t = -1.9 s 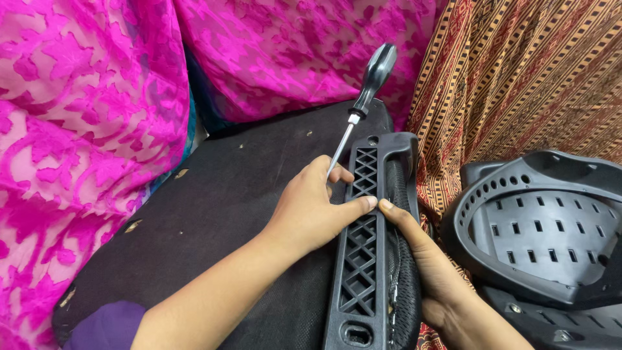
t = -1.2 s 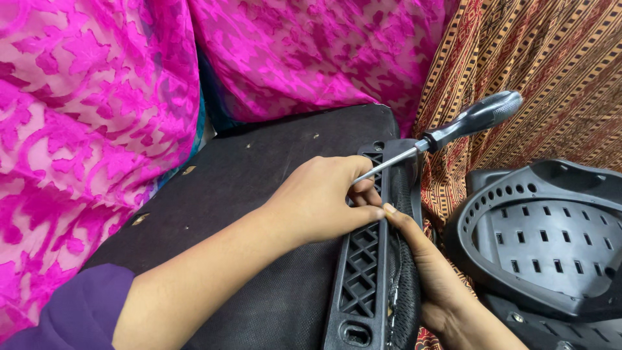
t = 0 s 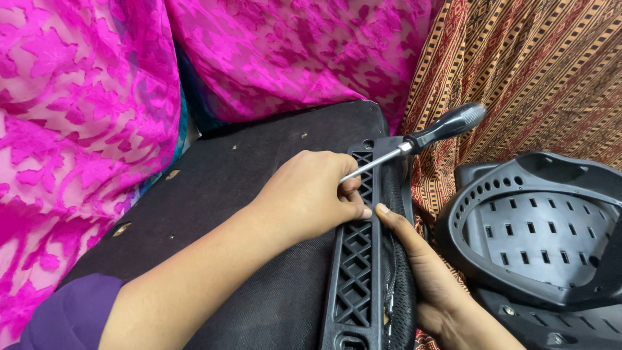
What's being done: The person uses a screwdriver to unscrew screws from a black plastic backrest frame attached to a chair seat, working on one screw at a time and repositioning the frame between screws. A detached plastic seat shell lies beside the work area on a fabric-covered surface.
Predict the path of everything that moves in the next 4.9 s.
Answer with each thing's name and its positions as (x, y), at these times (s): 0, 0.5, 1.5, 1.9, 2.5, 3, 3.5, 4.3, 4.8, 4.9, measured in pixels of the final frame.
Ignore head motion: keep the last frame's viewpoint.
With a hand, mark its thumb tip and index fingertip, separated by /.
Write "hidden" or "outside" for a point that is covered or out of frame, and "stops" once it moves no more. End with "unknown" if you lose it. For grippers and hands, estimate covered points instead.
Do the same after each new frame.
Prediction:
black-handled screwdriver: (400, 151) (398, 159) (398, 168) (327, 177) (324, 194) (385, 171) (413, 192) (416, 214) stops
left hand: (361, 212)/(334, 198) (367, 212)/(339, 206) (366, 198)/(350, 199) (318, 204)/(316, 200) (335, 197)/(309, 187) (386, 188)/(367, 151) (409, 214)/(429, 193) (366, 215)/(356, 204) stops
right hand: (381, 212)/(359, 228) (383, 211)/(359, 224) (384, 209)/(361, 226) (383, 211)/(361, 227) (383, 210)/(360, 226) (420, 183)/(377, 190) (416, 207)/(387, 211) (388, 216)/(382, 222) (389, 216)/(385, 221) (389, 215)/(387, 219)

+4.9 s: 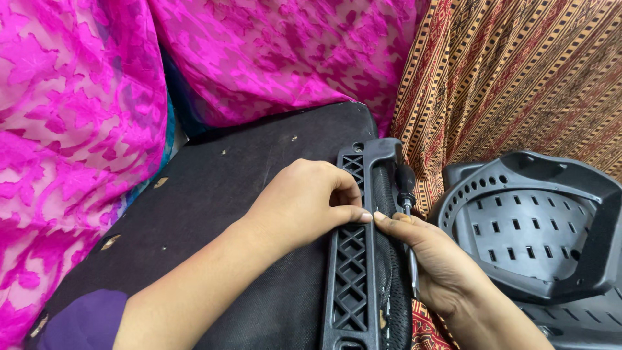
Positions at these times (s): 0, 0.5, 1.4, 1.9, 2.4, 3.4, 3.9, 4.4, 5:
left hand: (363, 220)/(349, 209) (362, 218)/(352, 207) (349, 225)/(354, 217) (359, 220)/(339, 207) (356, 224)/(352, 212) (344, 215)/(342, 211) (355, 215)/(336, 172) (355, 221)/(354, 216) (342, 221)/(336, 215)

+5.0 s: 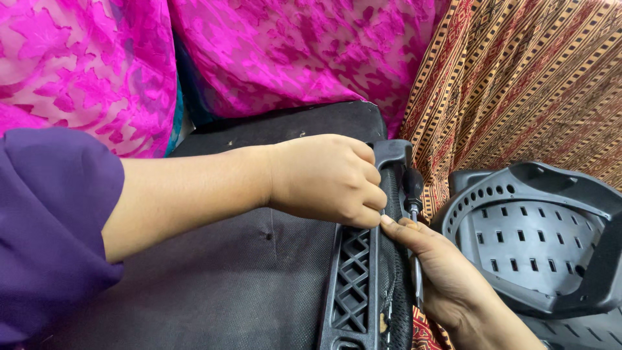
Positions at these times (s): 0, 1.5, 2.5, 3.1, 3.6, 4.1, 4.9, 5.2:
black-handled screwdriver: (414, 216) (412, 194) (290, 98) (322, 184) (317, 202) (320, 201) (320, 187) (324, 188)
left hand: (353, 218)/(348, 213) (421, 194)/(385, 129) (292, 54)/(267, 19) (362, 185)/(335, 165) (370, 210)/(336, 186) (367, 216)/(340, 173) (366, 217)/(331, 170) (365, 218)/(334, 174)
right hand: (388, 225)/(386, 229) (381, 222)/(381, 197) (358, 201)/(397, 174) (395, 186)/(372, 197) (404, 196)/(371, 222) (403, 192)/(382, 208) (401, 199)/(380, 211) (398, 198)/(377, 209)

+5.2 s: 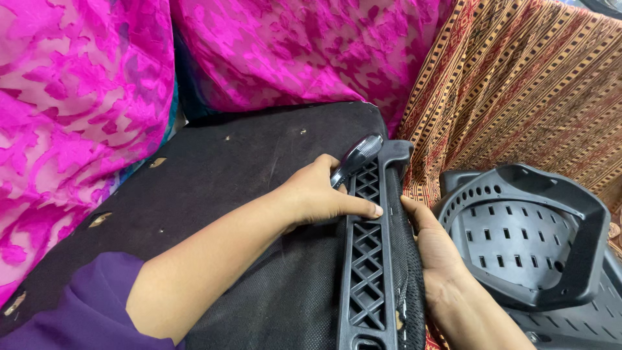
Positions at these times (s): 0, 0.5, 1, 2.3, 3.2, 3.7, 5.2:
black-handled screwdriver: (330, 187) (320, 197) (321, 195) (339, 127) (344, 89) (329, 97) (339, 105)
left hand: (376, 217)/(338, 172) (361, 210)/(344, 173) (352, 207)/(343, 172) (362, 97)/(361, 104) (324, 33)/(337, 4) (347, 97)/(319, 38) (357, 128)/(357, 95)
right hand: (402, 197)/(381, 208) (370, 217)/(368, 213) (368, 214)/(359, 221) (371, 212)/(369, 219) (371, 211)/(364, 218) (368, 211)/(371, 219) (376, 215)/(362, 228)

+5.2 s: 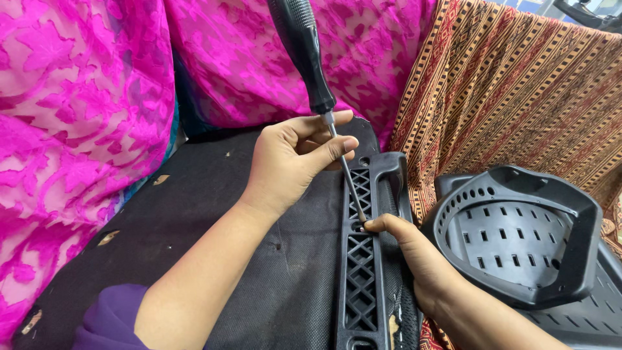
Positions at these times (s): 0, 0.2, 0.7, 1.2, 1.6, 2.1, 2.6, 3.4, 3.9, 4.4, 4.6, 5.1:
black-handled screwdriver: (330, 122) (337, 120) (359, 113) (363, 114) (313, 125) (311, 129) (331, 102) (331, 115) (329, 112) (327, 114) (324, 117) (318, 112)
left hand: (348, 143)/(347, 112) (350, 138)/(351, 117) (369, 132)/(339, 50) (382, 98)/(365, 60) (334, 99)/(334, 88) (325, 103)/(329, 104) (318, 73)/(334, 49) (346, 87)/(326, 49) (345, 85)/(325, 45) (342, 85)/(321, 54) (340, 90)/(320, 61) (331, 78)/(312, 52)
right hand: (371, 224)/(358, 237) (371, 226)/(357, 239) (376, 221)/(361, 239) (368, 221)/(364, 226) (368, 222)/(364, 234) (386, 224)/(364, 241) (388, 227)/(365, 240) (368, 219)/(368, 231) (359, 218)/(365, 230) (366, 223)/(361, 235) stops

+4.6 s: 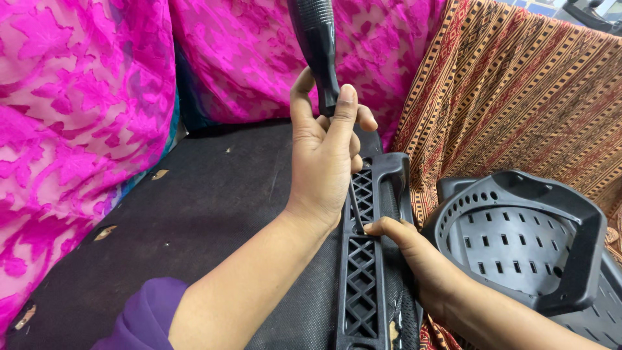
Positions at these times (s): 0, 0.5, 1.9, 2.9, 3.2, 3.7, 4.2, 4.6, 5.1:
black-handled screwdriver: (331, 119) (325, 113) (380, 118) (404, 126) (417, 135) (370, 103) (343, 92) (337, 100) (337, 119)
left hand: (349, 92)/(328, 61) (340, 79)/(320, 51) (397, 97)/(410, 66) (424, 104)/(430, 72) (415, 109)/(433, 87) (384, 71)/(378, 39) (344, 66)/(341, 42) (335, 73)/(326, 49) (350, 88)/(323, 61)
right hand: (369, 223)/(365, 237) (371, 225)/(368, 235) (371, 228)/(357, 245) (385, 216)/(362, 233) (386, 216)/(365, 232) (367, 225)/(360, 237) (366, 228)/(369, 234) (384, 218)/(361, 234) (386, 222)/(367, 234)

